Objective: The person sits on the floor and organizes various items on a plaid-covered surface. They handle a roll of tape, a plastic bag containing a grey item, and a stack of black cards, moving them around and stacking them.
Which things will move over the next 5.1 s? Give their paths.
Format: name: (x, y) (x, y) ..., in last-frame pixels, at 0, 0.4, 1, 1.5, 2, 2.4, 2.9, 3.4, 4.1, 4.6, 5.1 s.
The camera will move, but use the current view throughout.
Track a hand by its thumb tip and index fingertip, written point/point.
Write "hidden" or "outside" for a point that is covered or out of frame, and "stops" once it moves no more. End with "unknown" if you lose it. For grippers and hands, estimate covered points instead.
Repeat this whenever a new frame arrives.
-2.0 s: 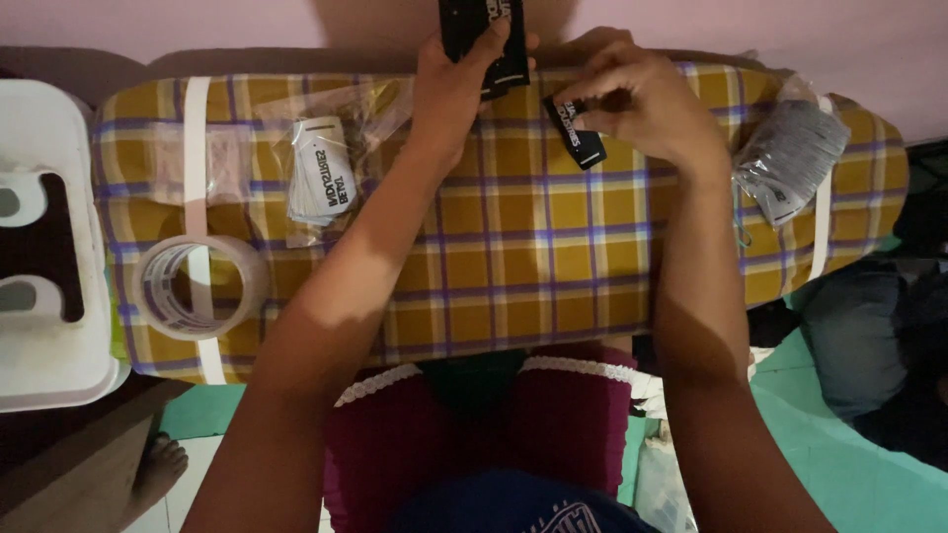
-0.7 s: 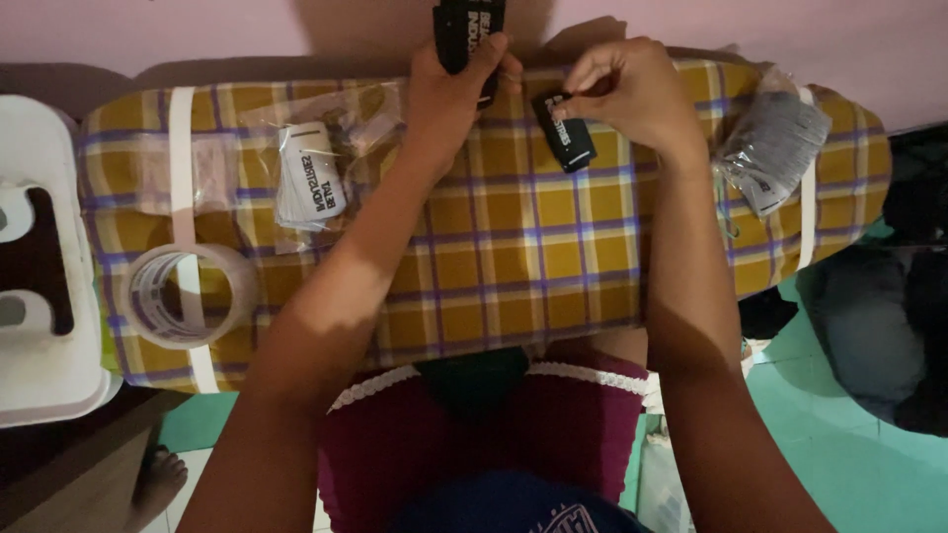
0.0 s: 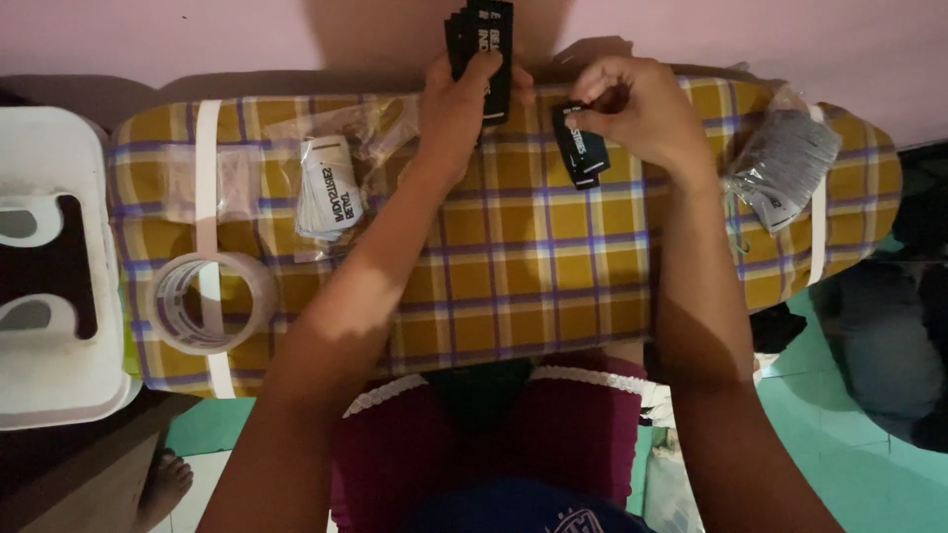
stack of black cards: (481, 62) (486, 60) (485, 59) (485, 61) (510, 70) (485, 59) (507, 59) (510, 66) (461, 44) (504, 60) (483, 48)
black printed card: (584, 141) (577, 116) (604, 107) (568, 129) hidden hidden hidden hidden hidden hidden hidden
black printed card: hidden hidden hidden hidden (542, 87) (587, 111) (588, 141) (639, 70) hidden hidden hidden
left hand: (498, 54)/(511, 61) (507, 55)/(522, 69) (508, 56)/(517, 62) (506, 55)/(521, 63) (544, 85)/(526, 99) (510, 54)/(513, 68) (524, 63)/(524, 100) (545, 89)/(519, 99) (500, 48)/(480, 71) (536, 78)/(510, 81) (508, 48)/(517, 77)
right hand: (569, 122)/(575, 106) (565, 92)/(581, 82) (606, 68)/(600, 58) (569, 90)/(574, 92) (576, 67)/(575, 60) (611, 67)/(615, 67) (598, 99)/(590, 101) (657, 35)/(658, 29) (583, 98)/(577, 95) (583, 71)/(588, 58) (604, 73)/(606, 51)

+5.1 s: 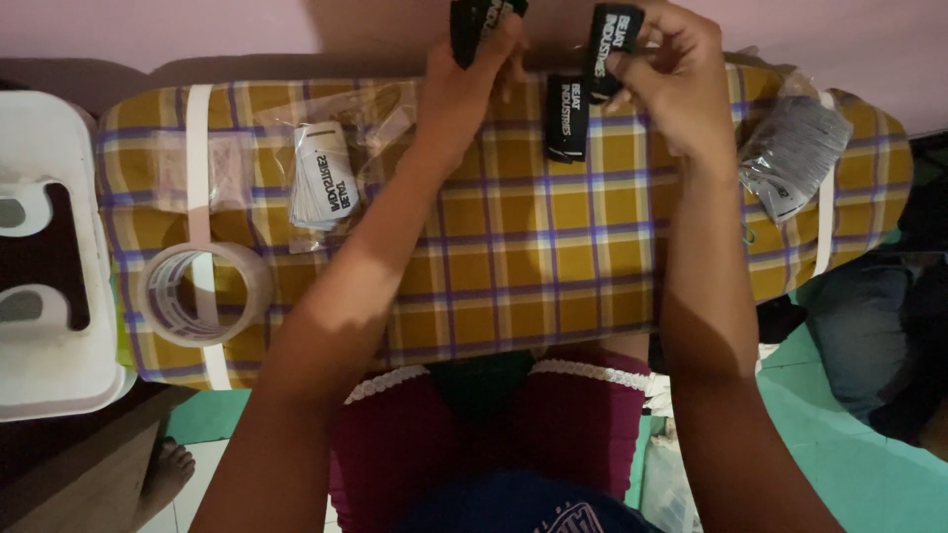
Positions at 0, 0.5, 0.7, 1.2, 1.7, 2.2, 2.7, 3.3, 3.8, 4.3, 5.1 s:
stack of black cards: (483, 30) (478, 36) (474, 48) (500, 46) (479, 39) (489, 40) (500, 47) (488, 50) (503, 51) (478, 61) (494, 46)
black printed card: (612, 52) (576, 113) (570, 114) hidden hidden hidden hidden hidden hidden hidden hidden
black printed card: hidden hidden hidden (542, 58) (597, 113) (571, 115) hidden hidden hidden hidden hidden
black printed card: hidden hidden hidden hidden hidden hidden (555, 65) (582, 114) hidden hidden hidden
black printed card: hidden hidden hidden hidden hidden hidden hidden hidden (534, 81) (581, 117) hidden
left hand: (509, 29)/(517, 61) (478, 14)/(515, 40) (471, 10)/(512, 39) (541, 58)/(522, 67) (502, 22)/(520, 52) (507, 31)/(525, 55) (538, 55)/(526, 72) (499, 34)/(525, 52) (545, 59)/(530, 74) (488, 50)/(515, 43) (526, 47)/(520, 71)
right hand: (608, 57)/(610, 33) (578, 96)/(589, 111) (575, 101)/(590, 92) (548, 74)/(569, 50) (603, 81)/(609, 84) (576, 65)/(599, 54) (587, 43)/(588, 52) (575, 83)/(590, 72) (560, 55)/(571, 51) (574, 95)/(580, 89) (585, 47)/(599, 36)

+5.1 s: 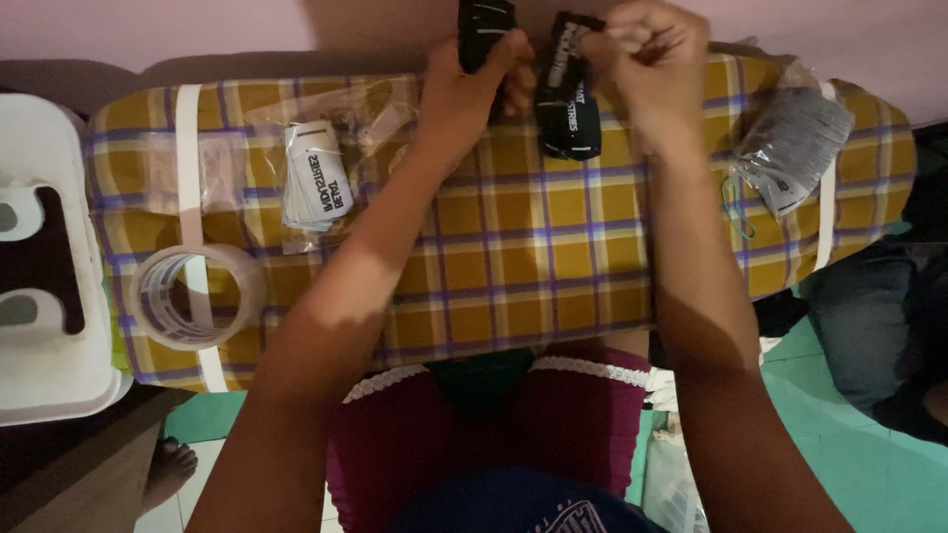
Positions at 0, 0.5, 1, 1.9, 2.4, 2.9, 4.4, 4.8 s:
stack of black cards: (486, 41) (477, 60) (496, 47) (508, 50) (503, 44) (492, 37) (468, 35) (483, 52)
black printed card: (564, 62) (576, 107) hidden hidden hidden hidden hidden hidden
black printed card: hidden hidden (525, 86) (561, 79) (559, 118) (571, 125) (579, 104) (579, 105)
left hand: (518, 42)/(513, 66) (482, 32)/(514, 42) (537, 57)/(522, 70) (545, 75)/(536, 86) (551, 76)/(538, 64) (532, 52)/(516, 77) (505, 23)/(503, 51) (486, 23)/(504, 24)
right hand: (580, 41)/(593, 29) (580, 73)/(590, 62) (539, 54)/(548, 52) (577, 61)/(594, 5) (562, 95)/(581, 102) (581, 110)/(547, 93) (598, 130)/(580, 56) (609, 93)/(609, 45)

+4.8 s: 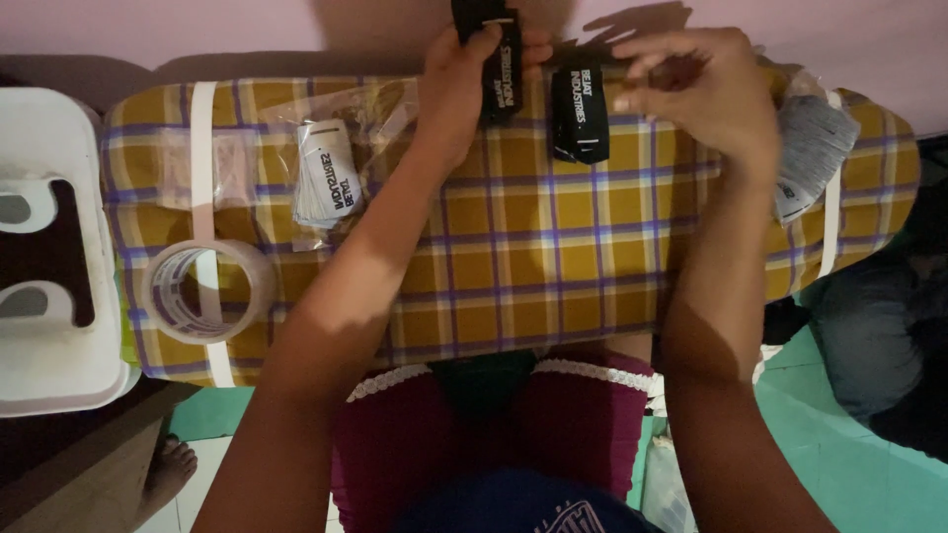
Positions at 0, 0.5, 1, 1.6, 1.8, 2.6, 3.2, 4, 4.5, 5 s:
stack of black cards: (493, 56) (513, 54) (504, 45) (501, 53) (514, 56) (522, 72) (528, 196) stops
pile of black cards: (579, 116) (579, 116) (579, 116) (579, 116) (579, 116) (583, 120) (618, 72) (563, 78) (565, 84) (533, 60)
black printed card: hidden (545, 94) (558, 95) (606, 86) (588, 112) hidden hidden hidden hidden hidden
left hand: (497, 28)/(514, 29) (556, 77)/(546, 68) (549, 65)/(524, 81) (527, 40)/(519, 36) (531, 46)/(515, 65) (534, 39)/(532, 52) (577, 119)/(536, 114) (540, 86)/(549, 42) (515, 98)/(528, 68) (539, 47)/(537, 70)
right hand: (616, 98)/(617, 52) (580, 50)/(588, 61) (566, 93)/(587, 45) (613, 66)/(601, 52) (585, 98)/(582, 69) (580, 109)/(581, 80) (614, 50)/(618, 23) (560, 82)/(553, 54) (561, 95)/(550, 51) (525, 83)/(533, 83)

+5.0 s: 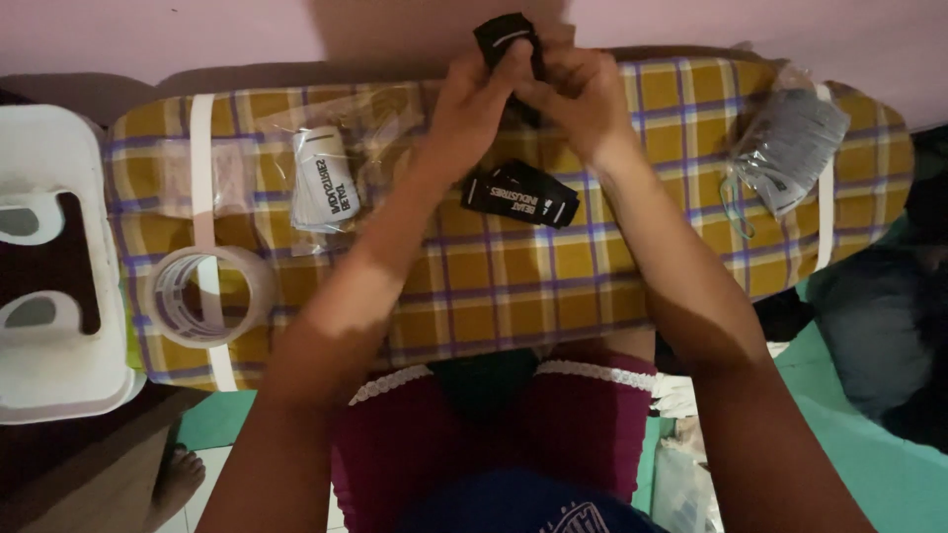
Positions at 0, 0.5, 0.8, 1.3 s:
pile of black cards: (514, 62) (493, 66) (517, 90) (523, 77)
left hand: (524, 50)/(525, 73) (507, 49)/(518, 76) (538, 72)/(552, 84) (539, 74)/(543, 92)
right hand: (514, 86)/(521, 86) (486, 144)/(517, 35) (491, 126)/(502, 41) (535, 65)/(536, 43)

